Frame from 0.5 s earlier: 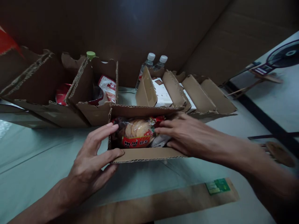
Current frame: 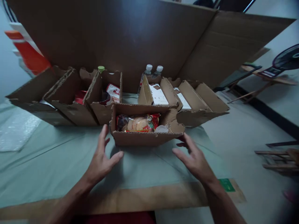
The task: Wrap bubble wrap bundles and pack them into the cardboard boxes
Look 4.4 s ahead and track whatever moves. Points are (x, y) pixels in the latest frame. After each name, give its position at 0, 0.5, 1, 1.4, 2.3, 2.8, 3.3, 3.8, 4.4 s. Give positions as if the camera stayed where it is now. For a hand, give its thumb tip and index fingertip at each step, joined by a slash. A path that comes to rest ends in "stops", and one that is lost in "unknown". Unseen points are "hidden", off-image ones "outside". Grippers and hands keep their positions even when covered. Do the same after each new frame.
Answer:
cardboard box with rice crackers: (145, 126) (115, 129) (136, 150) (146, 138) (137, 114) (132, 96) stops
cardboard box with maroon and white pouches: (107, 98) (107, 98) (107, 98) (107, 98) (107, 98) (107, 98) (107, 98) (101, 125) (135, 162)
left hand: (123, 149)/(109, 124) (98, 171)/(84, 141) (110, 154)/(103, 136) (134, 160)/(119, 137) (125, 138)/(124, 125) (129, 128)/(131, 125) (96, 162)/(100, 159) (69, 176)/(75, 171) (103, 177)/(101, 154)
right hand: (174, 147)/(175, 132) (142, 160)/(148, 144) (160, 169)/(161, 157) (159, 158)/(161, 147) (144, 137)/(143, 132) (141, 140)/(138, 136) (119, 120)/(116, 107) (120, 146)/(118, 147) (155, 189)/(158, 170)

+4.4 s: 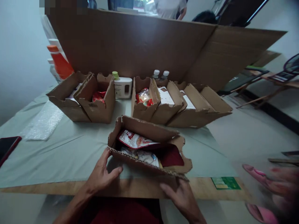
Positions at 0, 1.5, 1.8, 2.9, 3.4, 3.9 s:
cardboard box with maroon and white pouches: (147, 151) (152, 122) stops
bubble wrap sheet: hidden (48, 132) (68, 145) hidden hidden hidden
bubble wrap sheet: hidden hidden hidden (82, 143) (9, 123) hidden
left hand: (119, 164)/(116, 145) (69, 145)/(71, 142) (92, 159)/(93, 152) (67, 141)/(79, 134) outside unknown
right hand: (164, 179)/(166, 163) (116, 162)/(117, 156) (98, 157)/(103, 147) unknown

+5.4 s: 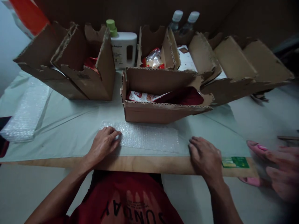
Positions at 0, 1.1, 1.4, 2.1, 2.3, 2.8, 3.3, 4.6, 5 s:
bubble wrap sheet: (142, 137) (116, 157) (107, 161) (112, 134) (110, 133) (108, 132) (108, 131) (218, 88) (166, 99)
left hand: (115, 138)/(119, 134) (97, 125)/(100, 110) (94, 191)/(103, 174) (102, 147)/(100, 133) (103, 159)/(105, 146) (103, 151)/(103, 141) (95, 141)/(95, 132) (156, 101)/(149, 96) (146, 96)/(148, 98)
right hand: (186, 142)/(182, 137) (128, 184)/(123, 173) (121, 181)/(118, 172) (120, 155)/(114, 151) (118, 150)/(113, 148) (118, 148)/(112, 145) (114, 142)/(108, 138) (239, 96)/(239, 86) (182, 101)/(188, 104)

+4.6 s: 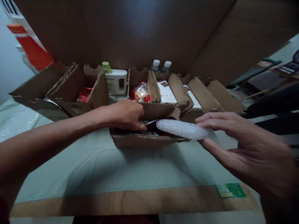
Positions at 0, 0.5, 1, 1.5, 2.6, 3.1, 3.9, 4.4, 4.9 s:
cardboard box with maroon and white pouches: (147, 129) (147, 129) (147, 129) (147, 129) (155, 160) (100, 144) (98, 131) (112, 99) (111, 87)
bubble wrap sheet: (182, 129) (151, 135) (134, 111) (118, 90) stops
left hand: (142, 129)/(135, 124) (134, 123)/(135, 125) (141, 130)/(141, 129) (132, 125)/(132, 122) (106, 192)/(94, 150) (92, 201)/(69, 174) (110, 196)/(93, 172) (133, 137)/(118, 118) (103, 163)/(98, 146)
right hand: (202, 134)/(199, 126) (163, 130)/(169, 133) unknown

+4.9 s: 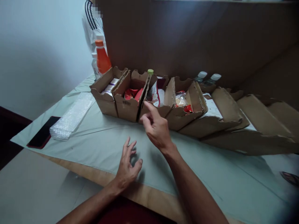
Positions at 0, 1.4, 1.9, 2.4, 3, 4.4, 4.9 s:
bubble wrap sheet: (72, 116) (72, 116) (74, 113) (77, 110) (143, 171) (135, 173) (130, 160)
cardboard box with red packet: (132, 96) (181, 138) (180, 135) stops
left hand: (139, 158)/(137, 142) (151, 149)/(150, 134) (76, 134)/(75, 127) (72, 128)/(75, 129) (142, 183)/(146, 177) (121, 148)/(123, 142) (121, 189)/(127, 176)
right hand: (144, 117)/(143, 103) (197, 160)/(199, 150) unknown

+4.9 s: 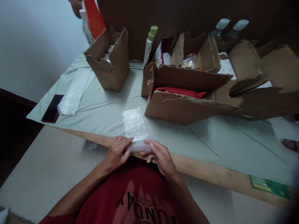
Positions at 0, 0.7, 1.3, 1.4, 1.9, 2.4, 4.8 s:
bubble wrap sheet: (135, 129) (129, 129) (125, 124) (125, 124) (125, 129) (228, 84) (172, 72)
cardboard box with red packet: (187, 96) (187, 96) (187, 96) (187, 96) (187, 96) (187, 96) (222, 75)
left hand: (129, 148)/(133, 139) (126, 138)/(129, 131) (121, 131)/(124, 127) (120, 129)/(123, 124) (123, 132)/(120, 123) (155, 112)/(155, 93) (180, 120)/(158, 79)
right hand: (150, 143)/(144, 141) (143, 135)/(138, 132) (134, 128)/(132, 124) (134, 128)/(132, 123) (136, 129)/(132, 128) (223, 107)/(236, 89) outside/(255, 105)

